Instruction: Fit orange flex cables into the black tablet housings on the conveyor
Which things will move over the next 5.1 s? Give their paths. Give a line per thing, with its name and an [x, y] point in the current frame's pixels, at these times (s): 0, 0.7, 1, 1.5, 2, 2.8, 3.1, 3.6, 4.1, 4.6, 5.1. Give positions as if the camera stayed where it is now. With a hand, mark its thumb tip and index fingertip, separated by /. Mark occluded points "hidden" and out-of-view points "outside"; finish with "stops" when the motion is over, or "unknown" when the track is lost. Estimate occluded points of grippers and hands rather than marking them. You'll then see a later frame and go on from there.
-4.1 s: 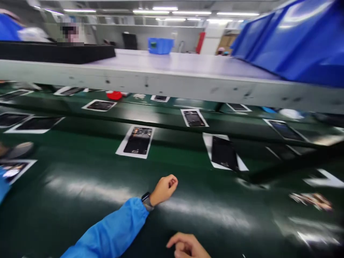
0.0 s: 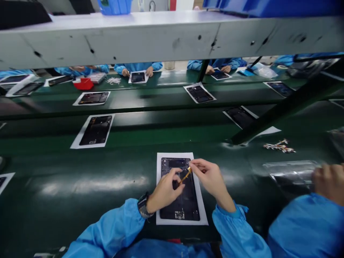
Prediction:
orange flex cable: [185, 176] [165, 168] [166, 166] [166, 169] [166, 168] [167, 169] [167, 169] [167, 169] [166, 168] [167, 170] [166, 173]
left hand: [184, 185]/[184, 172] [165, 176]/[167, 176] [166, 178]/[168, 176] [166, 180]/[168, 178] [167, 182]/[169, 181] [166, 181]/[170, 179] [166, 183]/[170, 180] [167, 183]/[169, 181] [166, 186]/[169, 180] [164, 189]/[168, 182] [159, 186]/[163, 178]
right hand: [190, 165]/[189, 165] [166, 159]/[165, 160] [166, 160]/[168, 156] [166, 161]/[168, 155] [167, 161]/[168, 154] [167, 161]/[169, 154] [167, 161]/[169, 154] [167, 161]/[168, 154] [178, 164]/[171, 163] [179, 182]/[181, 184] [172, 185]/[169, 184]

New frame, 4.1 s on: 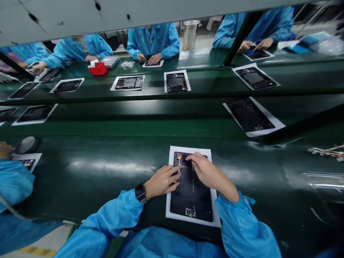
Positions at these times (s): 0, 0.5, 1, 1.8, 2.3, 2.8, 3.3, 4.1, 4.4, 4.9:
black tablet housing on white sheet: [191, 186] [191, 186] [191, 186] [191, 186] [191, 186] [191, 186] [191, 186] [189, 185] [191, 186] [166, 120]
orange flex cable: [179, 163] [179, 165] [178, 168] [178, 168] [178, 169] [178, 167] [178, 168] [177, 170] [177, 169] [159, 141]
orange flex cable: hidden hidden hidden hidden [246, 181] [246, 181] [246, 181] [246, 181] [250, 180] [253, 172]
left hand: [178, 182]/[181, 176] [175, 184]/[180, 178] [171, 182]/[175, 174] [172, 186]/[175, 169] [173, 188]/[175, 168] [174, 189]/[176, 169] [174, 189]/[175, 169] [180, 159]/[181, 152] [183, 152]/[182, 151] [164, 105]/[162, 101]
right hand: [193, 161]/[185, 159] [193, 181]/[194, 183] [184, 182]/[181, 180] [179, 182]/[177, 181] [179, 182]/[176, 181] [217, 198]/[209, 192] [181, 181]/[177, 178] [208, 174]/[203, 174] [234, 181]/[236, 181] [235, 180]/[233, 177]

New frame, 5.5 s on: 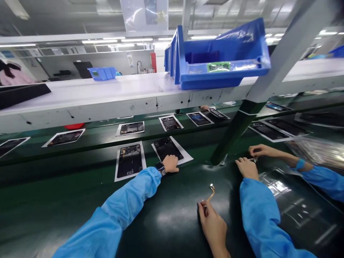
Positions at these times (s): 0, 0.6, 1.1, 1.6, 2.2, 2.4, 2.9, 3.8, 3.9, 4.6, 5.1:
black tablet housing on white sheet: [169, 150] [166, 154] [166, 205] [166, 245] [171, 240] [171, 242] stops
orange flex cable: [211, 196] [212, 201] [223, 209] outside outside [166, 257] [157, 213] [152, 213] [152, 216] stops
left hand: [180, 168]/[177, 161] [181, 167]/[179, 162] [168, 241]/[173, 236] [163, 213]/[160, 211] [166, 194]/[166, 197] [165, 195]/[165, 198] [153, 229]/[157, 217] [151, 227]/[154, 226] [152, 228]/[155, 227] [152, 233]/[155, 229] [153, 237]/[157, 231]
right hand: [201, 206]/[200, 205] [211, 213]/[208, 208] [234, 207]/[236, 202] [205, 240]/[204, 232] [200, 256]/[196, 243] [181, 248]/[178, 241] [158, 199]/[159, 201] [154, 203]/[158, 198] [154, 204]/[158, 198] stops

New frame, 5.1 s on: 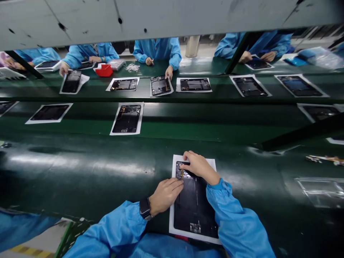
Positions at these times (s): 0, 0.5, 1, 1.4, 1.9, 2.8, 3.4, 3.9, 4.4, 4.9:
left hand: [180, 190]/[184, 187] [181, 192]/[183, 189] [181, 192]/[184, 189] [181, 191]/[184, 189] [184, 196]/[184, 190] [180, 192]/[184, 185] [178, 193]/[184, 188] [176, 192]/[184, 188] [178, 189]/[185, 183] [179, 194]/[185, 184]
right hand: [181, 166]/[185, 160] [182, 167]/[185, 160] [181, 167]/[185, 160] [181, 167]/[185, 160] [182, 166]/[185, 160] [182, 166]/[185, 160] [182, 166]/[186, 160] [183, 164]/[186, 160] [191, 174]/[188, 175] [194, 188]/[191, 186]

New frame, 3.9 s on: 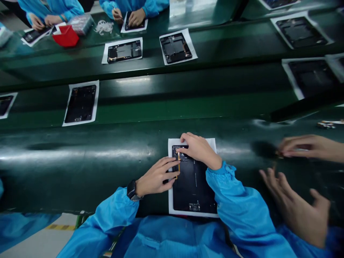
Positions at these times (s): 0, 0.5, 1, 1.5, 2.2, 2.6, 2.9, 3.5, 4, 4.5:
left hand: [174, 178]/[181, 174] [175, 175]/[182, 167] [177, 179]/[182, 169] [179, 174]/[181, 165] [170, 171]/[175, 164] [176, 192]/[175, 159] [177, 190]/[175, 158] stops
right hand: [179, 148]/[183, 143] [188, 159]/[185, 161] [192, 173]/[189, 171] [190, 174]/[188, 173] [179, 176]/[178, 178] [179, 179]/[178, 177] [178, 181]/[177, 178] [176, 179]/[177, 179] [176, 179]/[179, 181] [175, 179]/[175, 179]

